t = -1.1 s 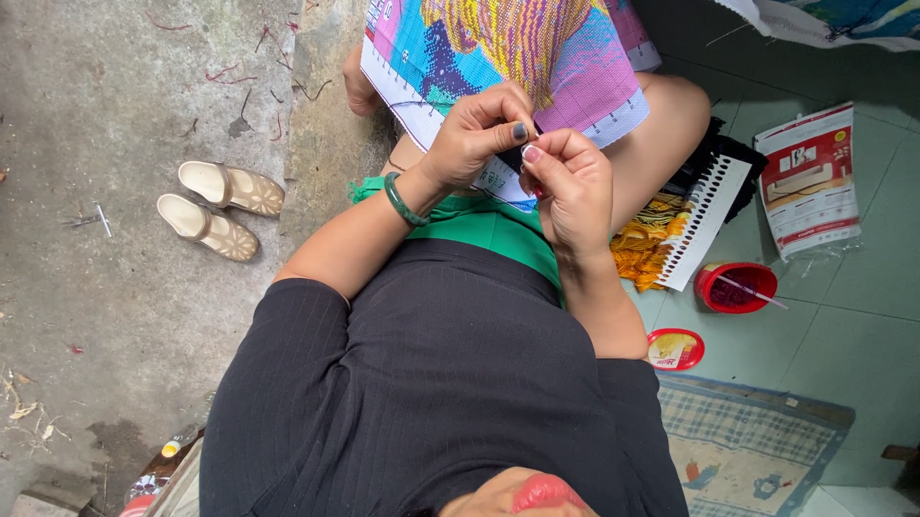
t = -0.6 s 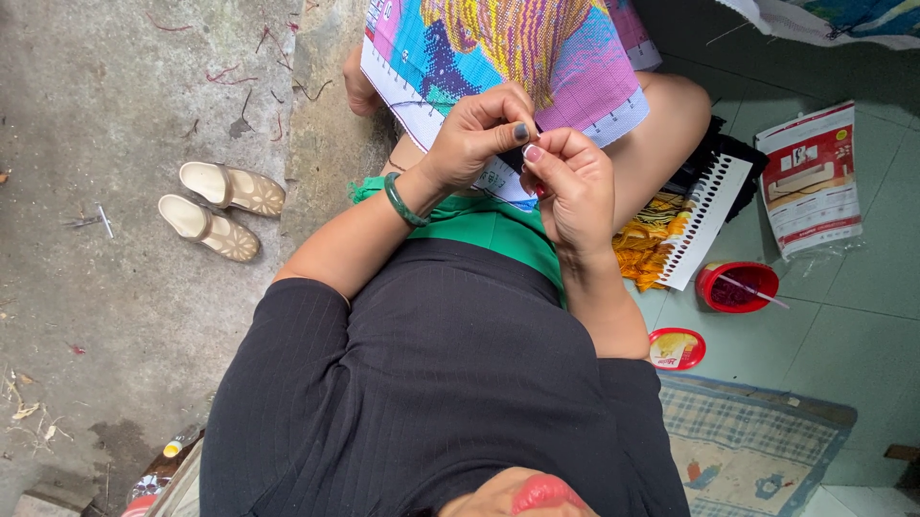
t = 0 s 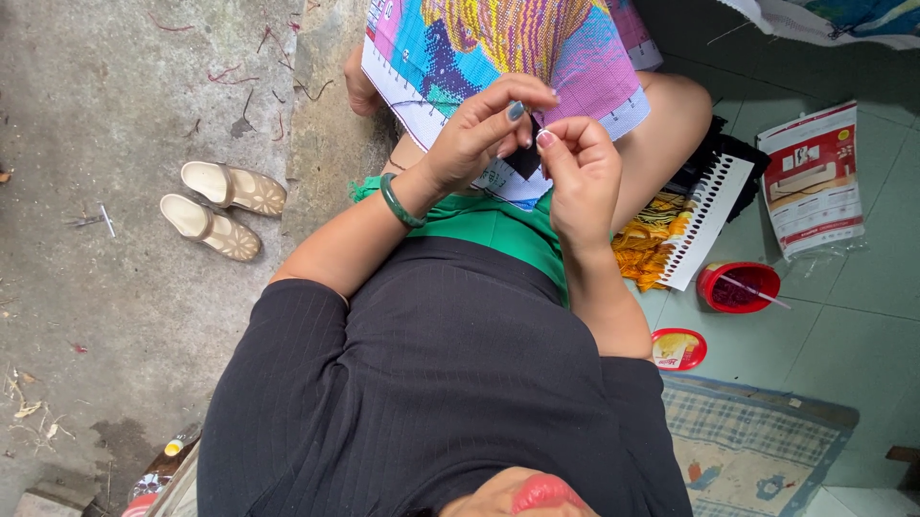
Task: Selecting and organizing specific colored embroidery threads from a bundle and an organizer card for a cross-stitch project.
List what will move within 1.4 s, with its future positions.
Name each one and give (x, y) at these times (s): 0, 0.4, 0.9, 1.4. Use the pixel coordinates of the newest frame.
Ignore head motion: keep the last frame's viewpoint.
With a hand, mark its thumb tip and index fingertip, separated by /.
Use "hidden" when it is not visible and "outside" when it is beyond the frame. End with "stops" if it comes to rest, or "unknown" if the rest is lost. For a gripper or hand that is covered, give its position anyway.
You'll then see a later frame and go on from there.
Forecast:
black embroidery thread: (535, 121) (524, 135) (521, 137) (447, 158)
left hand: (521, 110)/(548, 103) (518, 146)/(520, 134) (504, 140)/(516, 137) (345, 191)/(354, 194)
right hand: (544, 132)/(548, 136) (538, 145)/(539, 142) (529, 151)/(531, 141) (575, 136)/(572, 132)

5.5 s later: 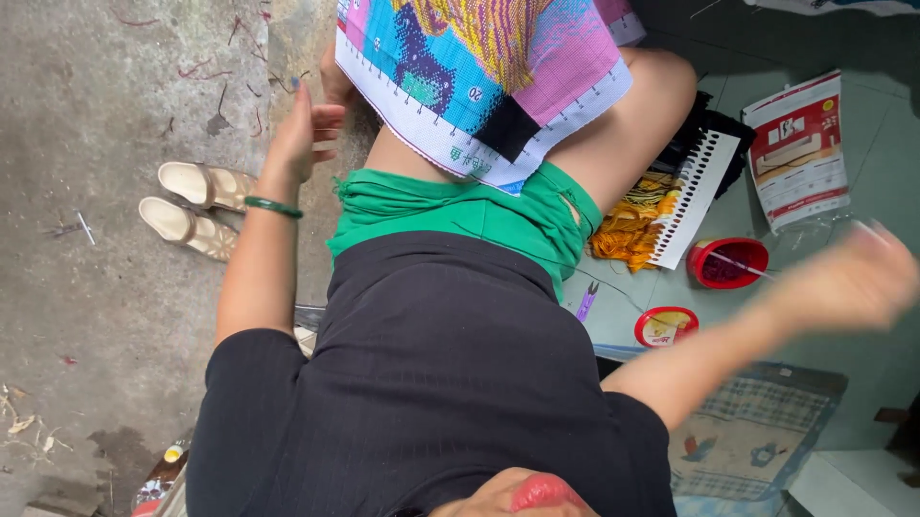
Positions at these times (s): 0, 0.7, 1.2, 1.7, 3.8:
colorful cross-stitch fabric: (482, 65) (590, 47) (748, 166) (504, 56) (512, 105)
left hand: (298, 86)/(346, 117) outside unknown
right hand: (863, 247)/(877, 245) (785, 9)/outside (797, 418)/(875, 398) (485, 191)/(501, 185) unknown

